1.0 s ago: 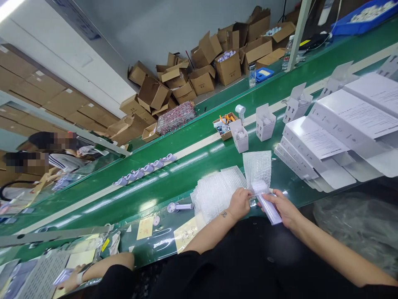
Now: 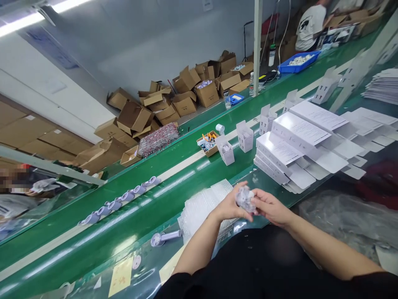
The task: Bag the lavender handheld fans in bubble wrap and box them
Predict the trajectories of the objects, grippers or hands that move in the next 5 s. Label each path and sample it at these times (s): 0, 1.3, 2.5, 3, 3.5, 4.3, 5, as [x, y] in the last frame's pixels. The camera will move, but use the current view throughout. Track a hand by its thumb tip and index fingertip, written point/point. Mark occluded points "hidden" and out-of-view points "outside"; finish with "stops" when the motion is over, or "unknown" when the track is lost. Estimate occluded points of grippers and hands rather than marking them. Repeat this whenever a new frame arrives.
lavender handheld fan: [246, 199] [228, 185] [242, 188] [224, 178] [206, 160] hidden hidden
lavender handheld fan: [165, 238] [165, 238] [165, 238] [165, 238] [204, 229] [276, 214] [266, 209]
bubble wrap bag: [246, 199] [225, 184] [241, 188] [224, 178] [206, 160] hidden hidden
bubble wrap bag: hidden hidden hidden [233, 199] [233, 199] [239, 189] [241, 186]
small white product box: hidden [241, 178] [247, 178] [218, 173] [199, 163] [216, 153] [216, 153]
left hand: [250, 218]/[244, 188] [216, 180]/[212, 184] [242, 196]/[241, 187] [197, 211]/[197, 207] unknown
right hand: [257, 197]/[255, 197] [240, 197]/[241, 183] [242, 200]/[241, 187] [226, 183]/[227, 168] [212, 164]/[209, 156] [270, 204]/[269, 203] [259, 200]/[256, 200]

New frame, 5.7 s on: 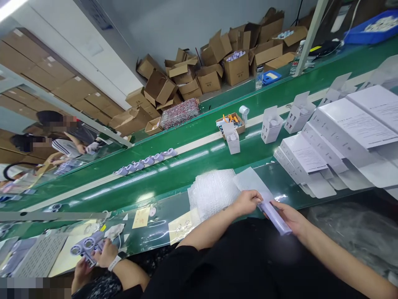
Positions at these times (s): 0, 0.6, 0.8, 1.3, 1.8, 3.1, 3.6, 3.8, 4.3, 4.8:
lavender handheld fan: [274, 215] [258, 194] [258, 202] [234, 179] [240, 168] [232, 150] [214, 148] [217, 147] hidden hidden
bubble wrap bag: [252, 185] [258, 196] [260, 202] [234, 180] [241, 168] [233, 149] [213, 147] [216, 146] hidden hidden
small white product box: hidden hidden [305, 156] [284, 169] [265, 174] [234, 143] [211, 145] [211, 144] [219, 144] [219, 144]
left hand: [258, 200]/[262, 201] [257, 211]/[256, 179] [256, 193]/[253, 189] [218, 171]/[219, 173] [229, 165]/[226, 168] [238, 198]/[240, 197] [221, 218]/[224, 221] [221, 218]/[224, 220] [226, 213]/[228, 216] [232, 213]/[234, 216]
right hand: [266, 202]/[268, 202] [267, 195]/[266, 200] [281, 184]/[284, 183] [282, 180]/[284, 178] [260, 185]/[260, 175] [237, 156]/[234, 142] [218, 152]/[213, 140] [219, 153]/[219, 139] [231, 205]/[232, 191] [241, 200]/[239, 192]

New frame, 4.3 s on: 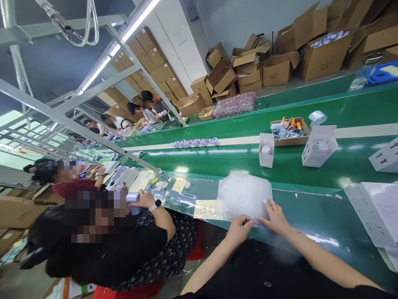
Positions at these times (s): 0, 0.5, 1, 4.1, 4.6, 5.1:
lavender handheld fan: hidden hidden hidden [220, 186] [312, 225] [323, 245]
bubble wrap bag: hidden hidden hidden [248, 199] [259, 198] [273, 199]
left hand: [253, 222]/[255, 226] [260, 226]/[261, 230] [265, 224]/[265, 227] [221, 188]/[222, 196] [263, 220]/[262, 218] [210, 189]/[214, 186]
right hand: [259, 217]/[264, 203] [273, 217]/[273, 208] [284, 223]/[292, 232] [251, 206]/[252, 203] [310, 217]/[309, 214] [320, 234]/[318, 232]

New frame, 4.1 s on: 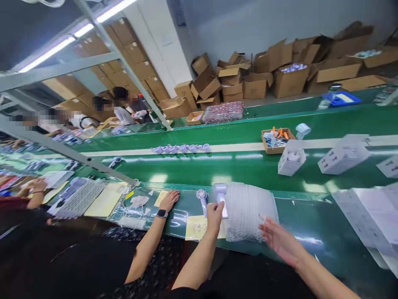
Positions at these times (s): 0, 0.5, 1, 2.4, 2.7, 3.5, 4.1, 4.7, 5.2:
lavender handheld fan: [221, 199] [326, 236] [340, 257] [324, 255] [326, 263] [339, 241] [307, 228] [311, 194] [319, 197]
bubble wrap bag: [258, 213] [264, 209] [285, 211] [315, 214] [307, 229] [342, 236] [311, 229] [312, 192] [319, 193]
small white product box: hidden hidden hidden hidden hidden outside [394, 235] [320, 214] hidden
left hand: [223, 201]/[223, 210] [269, 234]/[267, 232] [214, 204]/[219, 200] [299, 231]/[302, 230] [314, 244]/[315, 245] [337, 238]/[318, 199] [293, 204]/[283, 204] [299, 181]/[287, 181] [306, 179]/[297, 182]
right hand: [263, 221]/[261, 217] [324, 228]/[319, 223] [336, 246]/[331, 243] [321, 240]/[323, 245] [320, 244]/[321, 248] [367, 234]/[355, 237] [372, 237]/[374, 245] [317, 217]/[319, 202] unknown

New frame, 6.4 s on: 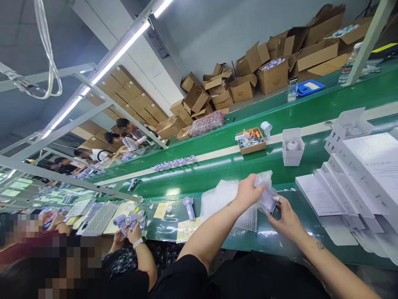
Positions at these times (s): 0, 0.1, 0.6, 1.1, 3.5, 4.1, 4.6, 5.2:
lavender handheld fan: [189, 208] [189, 208] [189, 208] [188, 207] [279, 236] [280, 228] [278, 230] [239, 213]
bubble wrap bag: [265, 191] [266, 191] [263, 202] hidden hidden hidden hidden hidden
bubble wrap bag: hidden hidden hidden [245, 205] [267, 199] [277, 233] [279, 232] [239, 212]
small white product box: [270, 203] [271, 203] [264, 198] hidden [271, 154] stops
small white product box: hidden hidden hidden hidden [323, 201] [323, 201] [323, 201] [296, 208]
left hand: [267, 191]/[264, 184] [268, 191]/[265, 184] [271, 219]/[267, 216] [190, 206]/[188, 209] [278, 222]/[274, 225] [277, 219]/[270, 220] [274, 226]/[272, 219] [224, 201]/[225, 200]

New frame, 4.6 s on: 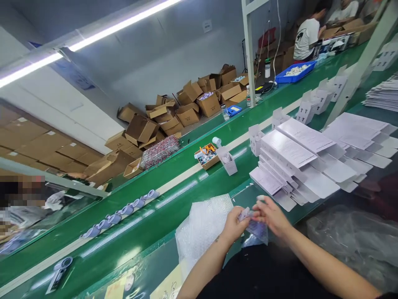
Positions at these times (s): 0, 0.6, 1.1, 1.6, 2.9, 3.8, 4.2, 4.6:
lavender handheld fan: [254, 224] [212, 235] [232, 206] [248, 202] hidden hidden hidden hidden
lavender handheld fan: hidden hidden hidden hidden [151, 250] [248, 244] [254, 236] [255, 231]
bubble wrap bag: [255, 225] [220, 227] [236, 198] [249, 202] hidden hidden hidden hidden
bubble wrap bag: hidden hidden hidden hidden [220, 219] [232, 211] [234, 202] [236, 197]
small white product box: [269, 184] [258, 198] [244, 199] [247, 197] [219, 168] stops
left hand: [249, 221]/[246, 216] [202, 222]/[202, 221] [226, 196]/[226, 196] [248, 204]/[247, 197] [133, 259]/[134, 259] [233, 230]/[236, 231] [234, 221]/[236, 223] [239, 230]/[241, 227]
right hand: [258, 202]/[260, 201] [258, 210]/[265, 204] [245, 213]/[247, 199] [250, 211]/[248, 194] [227, 229]/[230, 226] [246, 239]/[244, 228] [247, 231]/[246, 225] [247, 223]/[249, 216]

